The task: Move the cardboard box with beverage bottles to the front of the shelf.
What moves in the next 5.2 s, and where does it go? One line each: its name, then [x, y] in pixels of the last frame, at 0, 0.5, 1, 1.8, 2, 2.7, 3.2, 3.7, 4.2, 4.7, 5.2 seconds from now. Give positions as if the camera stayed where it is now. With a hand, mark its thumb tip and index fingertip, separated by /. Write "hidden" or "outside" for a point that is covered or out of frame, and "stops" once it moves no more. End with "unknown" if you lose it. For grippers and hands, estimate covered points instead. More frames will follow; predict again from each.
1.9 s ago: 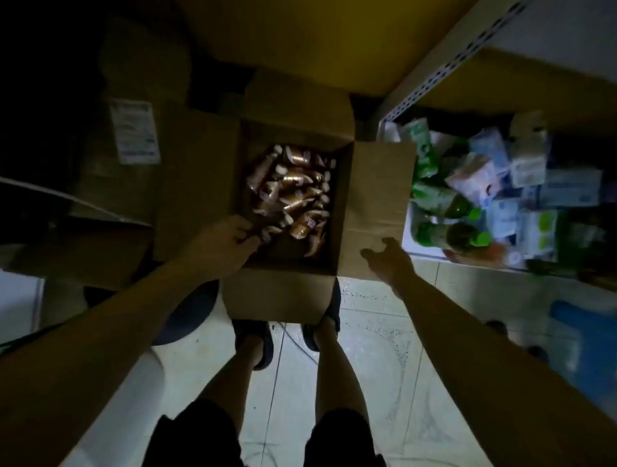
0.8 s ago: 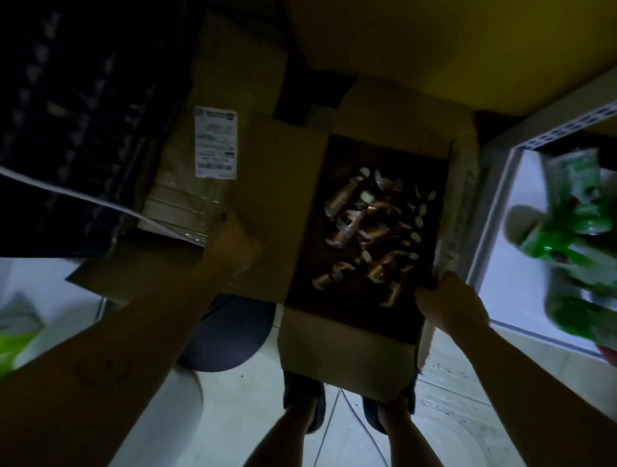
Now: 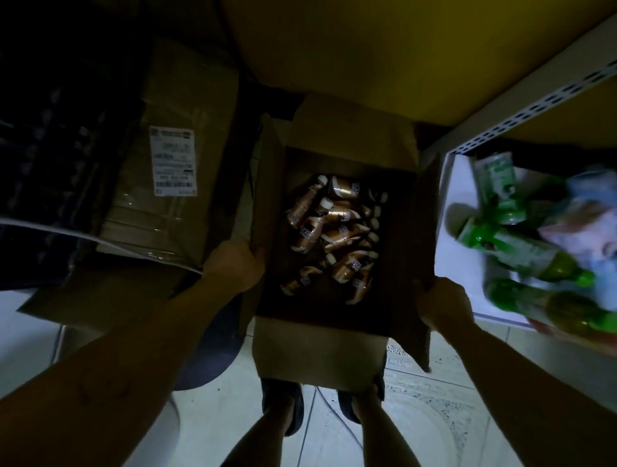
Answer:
open cardboard box: [333, 241] [382, 347] hidden hidden hidden hidden hidden hidden hidden outside outside
left hand: [258, 247]/[247, 265] [198, 224]/[149, 252] unknown
right hand: [415, 278]/[423, 293] [589, 309]/[597, 333] unknown

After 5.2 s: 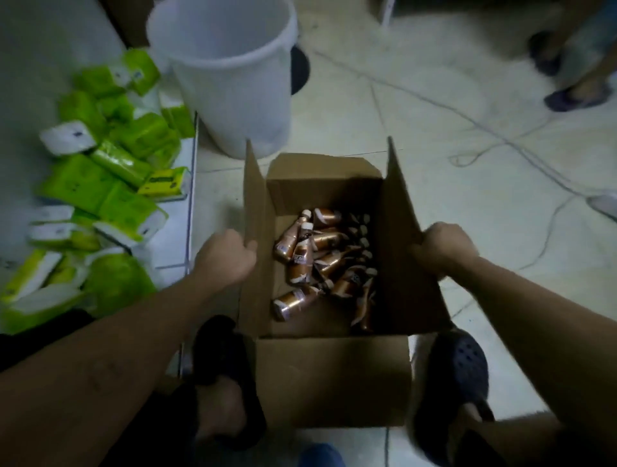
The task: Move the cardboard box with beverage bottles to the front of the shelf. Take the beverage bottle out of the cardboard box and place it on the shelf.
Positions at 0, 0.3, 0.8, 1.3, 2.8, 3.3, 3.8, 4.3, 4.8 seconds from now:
open cardboard box: [330, 274] [320, 314] [314, 285] [320, 257] stops
brown Nescafe bottle: [349, 282] [349, 282] [349, 282] [342, 294] hidden hidden hidden hidden hidden
left hand: [252, 240]/[238, 253] [235, 263]/[220, 277] [235, 242]/[217, 219] [306, 316]/[298, 294] unknown
right hand: [413, 248]/[422, 259] [420, 281]/[424, 286] [448, 265]/[467, 233] [331, 296]/[343, 294] unknown

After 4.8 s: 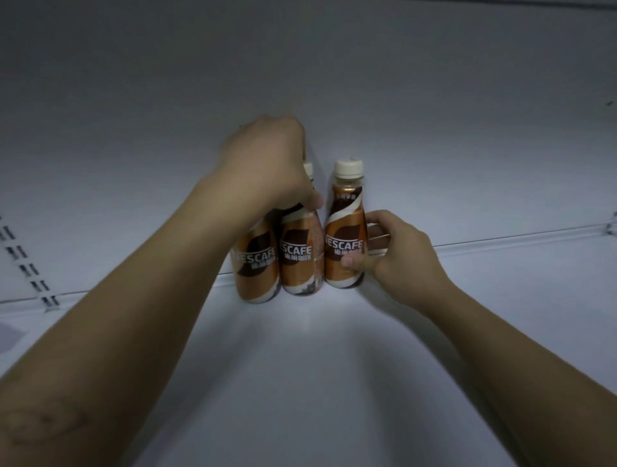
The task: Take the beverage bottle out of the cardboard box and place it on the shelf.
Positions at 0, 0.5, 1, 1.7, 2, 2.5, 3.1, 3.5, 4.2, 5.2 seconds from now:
brown Nescafe bottle: outside outside outside outside outside outside outside outside [418, 236] [391, 231]
brown Nescafe bottle: outside outside outside outside outside outside outside outside [469, 233] [430, 222]
left hand: [327, 202]/[302, 163] [385, 177]/[352, 126] outside outside outside outside outside outside [452, 197]/[442, 163] [417, 190]/[399, 161]
right hand: [342, 259]/[354, 222] [393, 222]/[422, 173] outside outside outside outside outside outside [451, 265]/[456, 213] [416, 254]/[428, 230]

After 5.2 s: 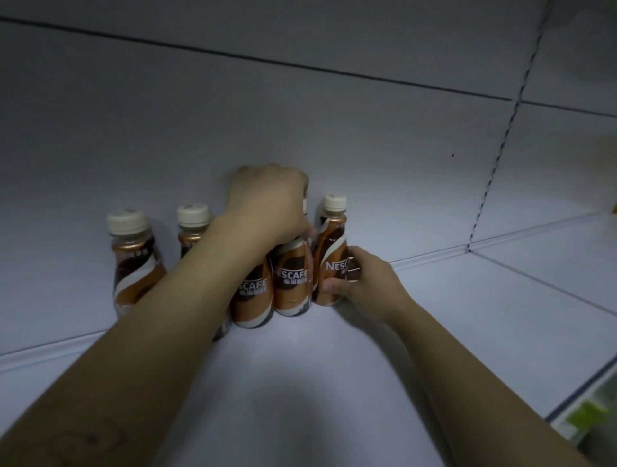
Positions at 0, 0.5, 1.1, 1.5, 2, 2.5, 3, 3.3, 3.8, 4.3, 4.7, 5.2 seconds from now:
brown Nescafe bottle: [292, 268] [308, 264] stops
brown Nescafe bottle: outside outside outside outside outside outside outside outside [452, 222] [392, 257] [364, 251] [366, 256]
brown Nescafe bottle: outside outside outside outside outside outside outside outside [490, 232] [428, 253] [390, 242] [391, 245]
left hand: [315, 227]/[298, 201] [379, 233]/[367, 191] outside outside outside outside outside outside [498, 265]/[458, 201] [410, 215]/[411, 195] [380, 209]/[376, 192] [395, 212]/[389, 186]
right hand: [322, 285]/[331, 261] [367, 276]/[398, 221] outside outside outside outside outside outside [468, 264]/[485, 223] [417, 282]/[425, 245] [378, 267]/[392, 240] [390, 269]/[425, 218]

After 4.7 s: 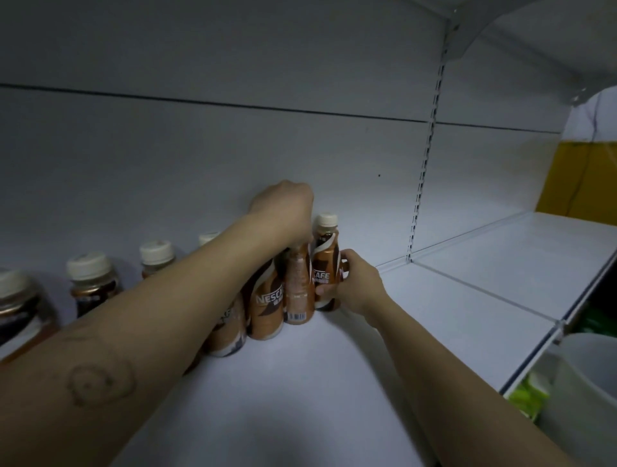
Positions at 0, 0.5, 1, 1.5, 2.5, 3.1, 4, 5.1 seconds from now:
brown Nescafe bottle: outside outside outside outside outside outside [599, 262] [353, 260]
brown Nescafe bottle: outside outside outside outside outside outside outside [373, 249]
left hand: [309, 234]/[304, 218] [322, 238]/[316, 211] outside outside outside outside outside/[593, 249] [363, 221]/[358, 211]
right hand: [316, 292]/[329, 262] [325, 294]/[358, 238] outside outside outside outside [616, 303]/outside [372, 273]/[373, 238]

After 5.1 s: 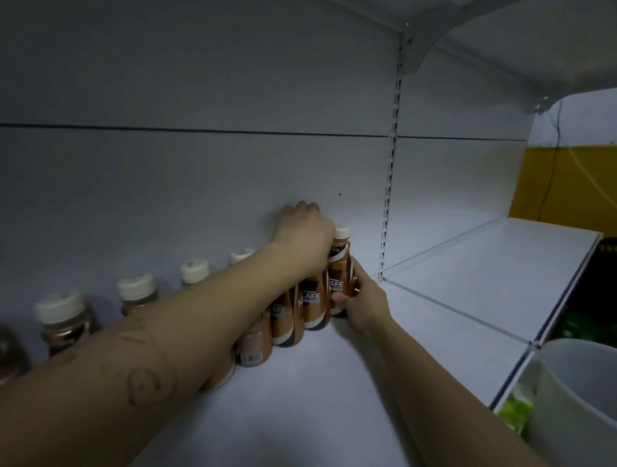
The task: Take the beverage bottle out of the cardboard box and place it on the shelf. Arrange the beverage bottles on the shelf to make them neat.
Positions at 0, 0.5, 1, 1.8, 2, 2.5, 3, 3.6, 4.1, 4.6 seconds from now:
brown Nescafe bottle: [8, 351] [8, 351] [8, 351] outside outside outside outside outside stops
brown Nescafe bottle: [69, 332] [69, 332] [69, 332] [7, 403] [7, 402] outside outside outside stops
brown Nescafe bottle: [140, 300] [140, 300] [140, 300] [140, 300] [140, 300] [140, 300] [140, 300] [140, 300] [85, 374] [77, 381]
brown Nescafe bottle: [207, 332] [207, 332] [207, 332] [207, 332] [207, 332] [207, 332] [207, 332] [207, 332] [159, 343] [143, 353]
left hand: [323, 245]/[317, 235] [250, 268]/[247, 222] outside outside outside outside outside [69, 333]/[99, 276] [78, 325]/[83, 288] [86, 322]/[83, 288]
right hand: [337, 299]/[337, 260] [316, 263]/[364, 215] outside outside outside outside outside [113, 297]/[146, 253] [118, 304]/[140, 259] [121, 309]/[127, 267]

